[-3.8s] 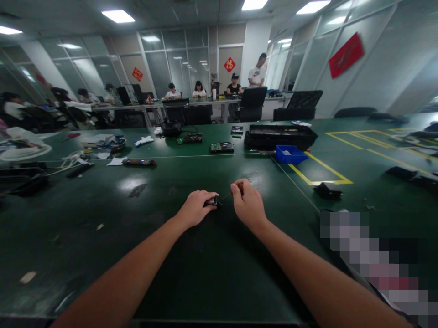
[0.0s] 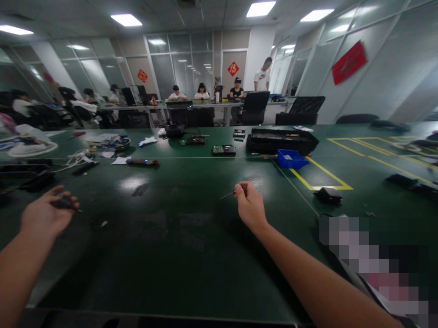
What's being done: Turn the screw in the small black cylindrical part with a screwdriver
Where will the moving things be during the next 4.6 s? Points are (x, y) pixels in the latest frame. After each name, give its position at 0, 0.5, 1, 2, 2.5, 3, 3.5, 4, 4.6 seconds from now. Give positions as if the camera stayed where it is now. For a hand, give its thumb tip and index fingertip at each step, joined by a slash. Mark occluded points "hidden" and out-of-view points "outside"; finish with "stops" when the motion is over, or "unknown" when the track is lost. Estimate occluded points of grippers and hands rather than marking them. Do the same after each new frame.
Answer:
small black cylindrical part: hidden (170, 185) (214, 196) (211, 196) (210, 194) (211, 196) (213, 199) stops

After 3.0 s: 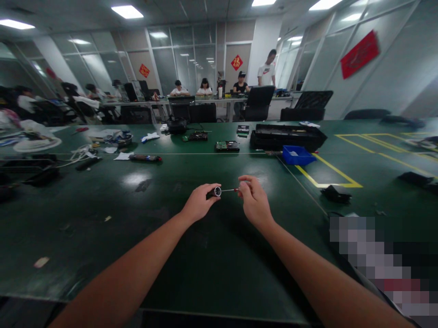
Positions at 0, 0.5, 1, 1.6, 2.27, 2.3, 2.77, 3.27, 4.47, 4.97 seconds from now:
small black cylindrical part: (215, 192) (216, 196) (217, 195) (218, 197) (212, 187) (213, 187) (224, 198) (187, 187) hidden hidden
small round metal insert: (218, 191) (220, 196) (221, 195) (224, 198) (227, 202) (227, 202) hidden hidden hidden hidden
left hand: (218, 197)/(222, 186) (219, 198)/(225, 188) (219, 199)/(225, 188) (219, 201)/(225, 191) (222, 189)/(219, 184) (224, 190)/(220, 186) (231, 205)/(228, 202) (193, 178)/(195, 179) unknown
right hand: (242, 182)/(237, 181) (250, 177)/(245, 184) (247, 178)/(242, 183) (242, 181)/(241, 185) (246, 179)/(243, 182) (246, 179)/(243, 182) (247, 179)/(245, 181) (246, 179)/(244, 182) (244, 180)/(242, 184) (244, 181)/(241, 184)

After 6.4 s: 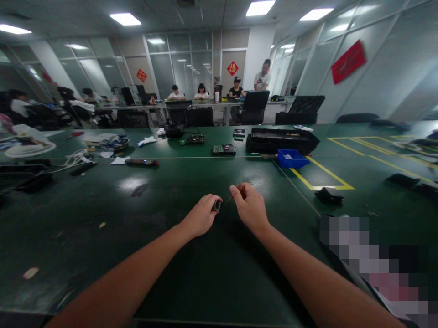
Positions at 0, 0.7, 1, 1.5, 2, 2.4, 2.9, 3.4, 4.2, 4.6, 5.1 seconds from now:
small black cylindrical part: (216, 206) (209, 198) stops
small round metal insert: (218, 206) (212, 197) stops
left hand: (217, 210)/(223, 202) (213, 203)/(216, 191) (212, 202)/(215, 191) (212, 202)/(215, 189) (213, 205)/(216, 192) (213, 204)/(215, 192) (212, 203)/(214, 191) (212, 203)/(215, 191) (211, 202)/(214, 190) (213, 204)/(217, 193) (214, 205)/(217, 193)
right hand: (233, 186)/(234, 192) (236, 185)/(234, 187) (236, 185)/(234, 187) (237, 184)/(235, 188) (231, 185)/(237, 200) (233, 184)/(239, 201) (230, 185)/(239, 205) (230, 186)/(237, 202) (233, 186)/(231, 188) (242, 182)/(238, 188) (233, 185)/(231, 189)

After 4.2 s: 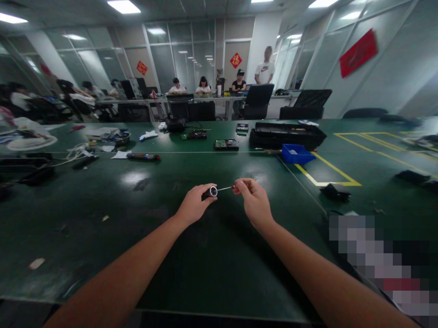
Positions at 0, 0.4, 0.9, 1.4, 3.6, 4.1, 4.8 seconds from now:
small black cylindrical part: (211, 192) (214, 195) (213, 194) (213, 193) hidden hidden (109, 179)
small round metal insert: (214, 191) (216, 195) (216, 193) (230, 208) hidden hidden hidden
right hand: (238, 181)/(235, 183) (246, 177)/(242, 183) (238, 180)/(235, 184) (248, 177)/(245, 181) stops

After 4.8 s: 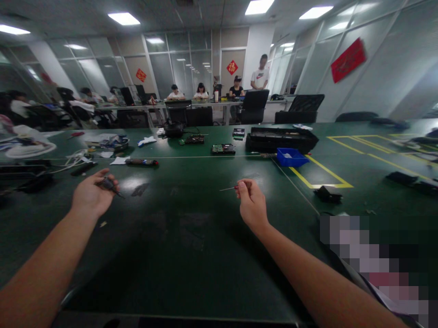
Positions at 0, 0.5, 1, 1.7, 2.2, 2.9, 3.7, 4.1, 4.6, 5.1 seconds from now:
small thin screwdriver: (234, 188) (234, 188) (231, 196) (227, 193) (226, 194) (227, 195) (231, 192) (228, 192) (229, 192) (232, 192)
small black cylindrical part: (107, 185) (197, 190) (208, 198) (207, 197) (208, 198) (207, 197) (209, 198) (208, 198) (208, 197) (209, 201)
left hand: (108, 180)/(109, 172) (198, 191)/(204, 182) (212, 202)/(215, 194) (212, 202)/(213, 190) (213, 203)/(215, 191) (211, 203)/(214, 191) (212, 203)/(216, 191) (212, 203)/(215, 191) (212, 202)/(215, 190) (213, 206)/(217, 194)
right hand: (241, 182)/(237, 184) (240, 183)/(237, 184) (233, 184)/(233, 194) (230, 185)/(232, 195) (227, 188)/(234, 199) (231, 191)/(227, 185) (238, 182)/(235, 187) (233, 185)/(231, 188) (234, 185)/(232, 188) (238, 183)/(236, 187)

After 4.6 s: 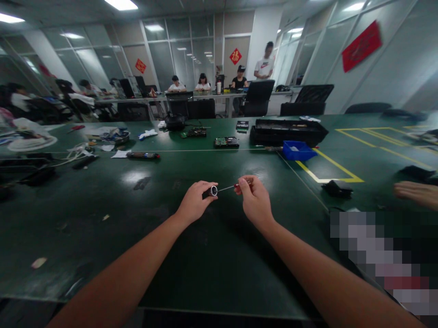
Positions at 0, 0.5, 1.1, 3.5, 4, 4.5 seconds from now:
small black cylindrical part: (211, 191) (213, 195) (213, 194) hidden hidden (44, 200)

